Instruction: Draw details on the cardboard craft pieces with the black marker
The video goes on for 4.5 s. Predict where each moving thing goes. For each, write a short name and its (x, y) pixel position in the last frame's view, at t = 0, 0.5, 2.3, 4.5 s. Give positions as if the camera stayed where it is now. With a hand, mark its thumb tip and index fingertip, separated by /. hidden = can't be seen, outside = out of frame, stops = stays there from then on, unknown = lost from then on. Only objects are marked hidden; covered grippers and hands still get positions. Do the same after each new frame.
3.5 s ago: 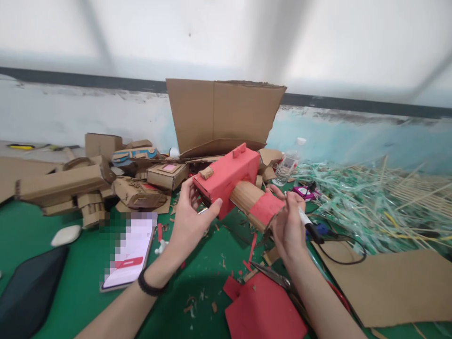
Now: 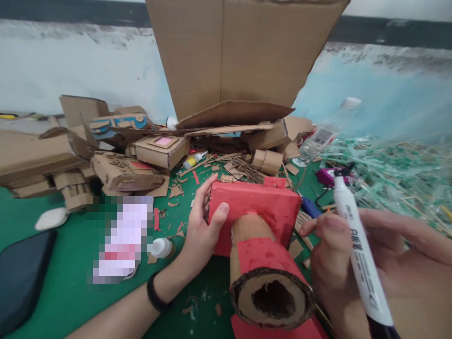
red and brown cardboard camera: (256, 238) (254, 238) (255, 235) (230, 190)
white marker with black cap: (363, 261) (386, 273) (392, 274) (302, 241)
left hand: (227, 200)/(216, 177) (228, 199)/(216, 177) (228, 199)/(217, 177) (225, 197)/(177, 165)
right hand: (315, 205)/(323, 216) (314, 216)/(327, 201) (304, 213)/(311, 218) (260, 219)/(294, 205)

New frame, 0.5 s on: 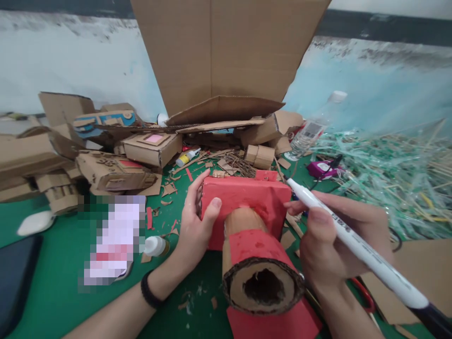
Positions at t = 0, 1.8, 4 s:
red and brown cardboard camera: (247, 231) (248, 229) (221, 184)
white marker with black cap: (367, 254) (372, 255) (292, 230)
left hand: (221, 194)/(209, 173) (220, 194)/(210, 173) (217, 192)/(166, 161)
right hand: (302, 206)/(314, 191) (293, 203)/(299, 208) (252, 212)/(284, 196)

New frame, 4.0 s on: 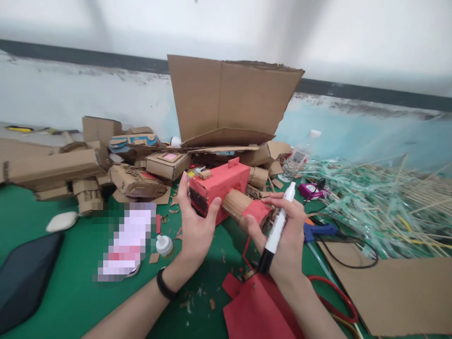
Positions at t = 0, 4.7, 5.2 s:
red and brown cardboard camera: (225, 193) (239, 208) (238, 208)
white marker with black cap: (277, 230) (289, 215) (288, 215)
right hand: (248, 217)/(270, 203) (267, 205)/(278, 193) (266, 205)/(277, 191)

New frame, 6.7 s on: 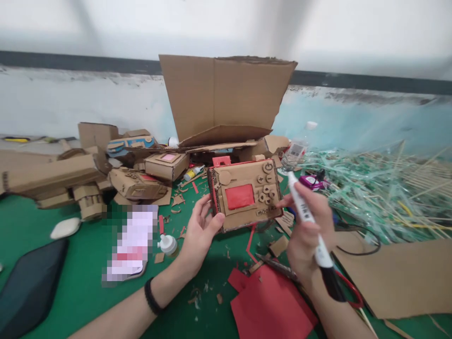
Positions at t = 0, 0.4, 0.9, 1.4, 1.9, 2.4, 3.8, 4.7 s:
white marker with black cap: (315, 237) (283, 265) (291, 260) (287, 263) (281, 267) (279, 265) (283, 269) (282, 270)
right hand: (302, 221)/(293, 186) (250, 247)/(252, 232) (254, 230)/(250, 233) (252, 239)/(247, 231) (248, 244)/(241, 228) (244, 237)/(238, 228) (245, 237)/(238, 235) (243, 240)/(234, 240)

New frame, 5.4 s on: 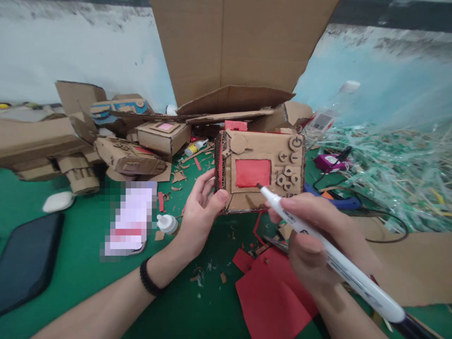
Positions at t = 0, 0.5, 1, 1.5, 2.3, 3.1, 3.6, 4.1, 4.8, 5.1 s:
white marker with black cap: (346, 268) (342, 271) (341, 273) (346, 272) (339, 272) (348, 267) (352, 263) (347, 261) stops
right hand: (293, 239)/(284, 200) (270, 212)/(262, 214) (270, 212)/(259, 218) (272, 211)/(260, 218) (270, 212)/(259, 218) (277, 218)/(266, 229) (302, 236)/(289, 196) (277, 205)/(266, 213) stops

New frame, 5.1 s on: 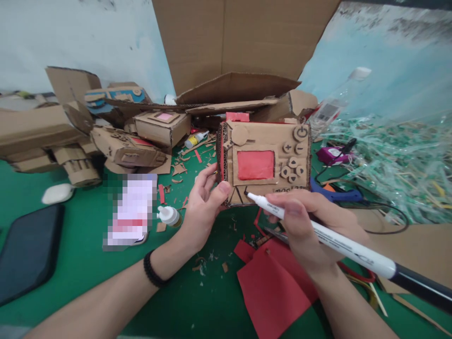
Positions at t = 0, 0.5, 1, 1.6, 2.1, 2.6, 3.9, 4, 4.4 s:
white marker with black cap: (351, 250) (354, 251) (355, 250) (356, 250) (358, 248) (361, 247) (363, 243) (366, 243) (374, 244)
right hand: (281, 194)/(267, 205) (280, 199)/(266, 211) (278, 199)/(266, 209) (276, 200)/(264, 214) (287, 194)/(273, 201) (287, 195)/(273, 203) (292, 195)/(274, 204) (294, 196)/(275, 208) (308, 201)/(280, 209)

